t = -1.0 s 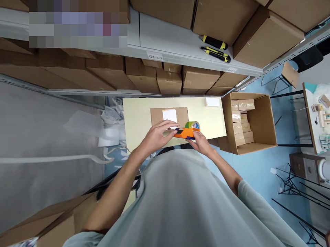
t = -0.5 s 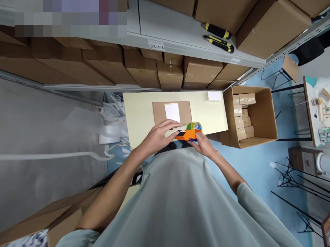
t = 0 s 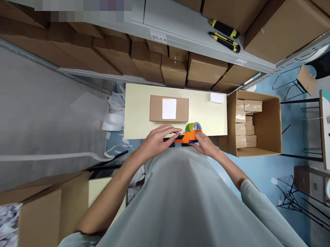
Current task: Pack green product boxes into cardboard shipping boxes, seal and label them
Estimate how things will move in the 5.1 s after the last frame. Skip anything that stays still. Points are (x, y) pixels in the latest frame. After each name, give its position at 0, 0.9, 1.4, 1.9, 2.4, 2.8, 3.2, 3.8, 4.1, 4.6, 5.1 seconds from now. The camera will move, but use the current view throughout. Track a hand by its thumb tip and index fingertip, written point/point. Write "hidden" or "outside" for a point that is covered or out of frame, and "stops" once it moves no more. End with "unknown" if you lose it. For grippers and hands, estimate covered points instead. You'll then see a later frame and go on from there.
orange and blue tape dispenser: (188, 136) (197, 135) (199, 133) (205, 129) (200, 121) (200, 117) (199, 117) (188, 129) (188, 130) (212, 126) (191, 122)
small cardboard shipping box with white label: (169, 109) (169, 109) (169, 109) (169, 109) (169, 109) (169, 109) (166, 105) (177, 103) (181, 101) (187, 104) (182, 108)
left hand: (178, 135)/(182, 132) (185, 135)/(185, 137) (185, 132)/(182, 133) (173, 131)/(170, 131) (170, 126)/(170, 126) unknown
right hand: (188, 143)/(192, 142) (197, 141)/(198, 139) (203, 139)/(204, 136) (208, 135)/(208, 132) (203, 125)/(202, 120) (202, 123)/(202, 118) (200, 122)/(201, 119) (194, 133)/(191, 130) (192, 134)/(190, 130) (211, 131)/(212, 129) (196, 125)/(193, 123)

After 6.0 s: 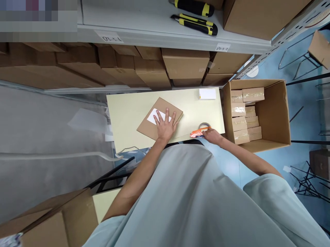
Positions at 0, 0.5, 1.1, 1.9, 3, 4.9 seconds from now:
orange and blue tape dispenser: (201, 131) (193, 113) (185, 124) (209, 126) (176, 97) outside
small cardboard shipping box with white label: (160, 119) (159, 121) (147, 123) (152, 124) (141, 127) (156, 126)
left hand: (179, 123)/(175, 112) (173, 129)/(176, 121) (168, 110)/(157, 101) (174, 124)/(174, 113) (170, 114)/(171, 103) (149, 123)/(142, 119)
right hand: (202, 137)/(202, 132) (198, 117)/(196, 113) (191, 127)/(188, 125) (213, 131)/(210, 130) (176, 106)/(181, 98) (169, 125)/(173, 123)

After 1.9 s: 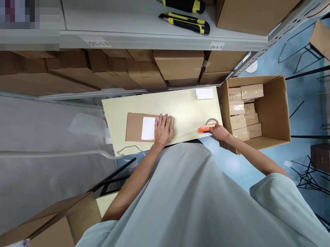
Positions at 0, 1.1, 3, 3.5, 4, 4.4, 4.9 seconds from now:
orange and blue tape dispenser: (208, 127) (176, 99) (115, 2) stops
small cardboard shipping box with white label: (149, 128) (148, 129) (155, 130) (160, 131) (161, 131) (165, 120) (165, 119)
left hand: (172, 127)/(171, 116) (166, 118)/(167, 107) (147, 126)/(140, 123) (149, 128)/(142, 124) (140, 115)/(139, 116) (140, 124)/(139, 120) (141, 123)/(145, 122)
right hand: (211, 131)/(209, 130) (172, 109)/(177, 101) (167, 128)/(171, 125) (167, 118)/(172, 118) (171, 116)/(172, 117) (179, 116)/(181, 114) (176, 115)/(178, 119)

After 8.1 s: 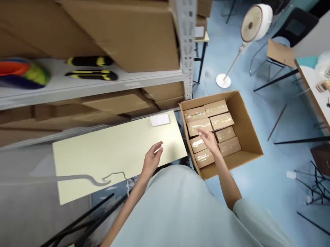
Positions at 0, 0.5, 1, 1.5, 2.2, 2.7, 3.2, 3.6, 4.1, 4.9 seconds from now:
left hand: (163, 146)/(163, 142) (69, 213)/(78, 200) outside outside outside outside outside outside outside outside
right hand: (201, 131)/(199, 128) (110, 185)/(117, 170) outside unknown

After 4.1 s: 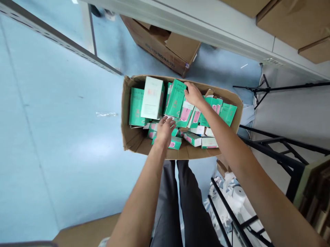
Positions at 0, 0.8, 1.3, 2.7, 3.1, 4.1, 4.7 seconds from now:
green product box with pink picture: (176, 99) (175, 145) hidden outside outside outside outside
left hand: (171, 118)/(168, 116) (155, 166)/(160, 167) unknown
right hand: (185, 89)/(183, 84) (188, 146)/(184, 133) unknown

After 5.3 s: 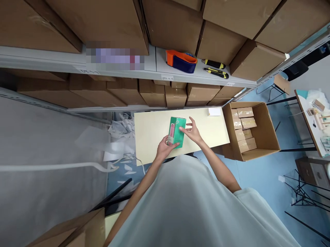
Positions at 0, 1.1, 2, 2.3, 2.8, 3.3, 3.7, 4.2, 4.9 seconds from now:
green product box with pink picture: (177, 132) (188, 134) (195, 131) (194, 131) (191, 131) (193, 133) (192, 133) (192, 132) (188, 134)
left hand: (179, 143)/(172, 136) (188, 146)/(180, 140) (187, 140)/(185, 143) (191, 145)/(187, 139) (194, 145)/(184, 141) (191, 147)/(187, 139) (191, 146)/(183, 137) (192, 144)/(182, 135) (191, 145)/(184, 141)
right hand: (179, 129)/(188, 118) (191, 127)/(193, 117) (197, 127)/(197, 114) (197, 127)/(197, 114) (189, 131)/(198, 115) (196, 131)/(199, 117) (194, 130)/(199, 117) (193, 130)/(199, 118) (192, 131)/(195, 121)

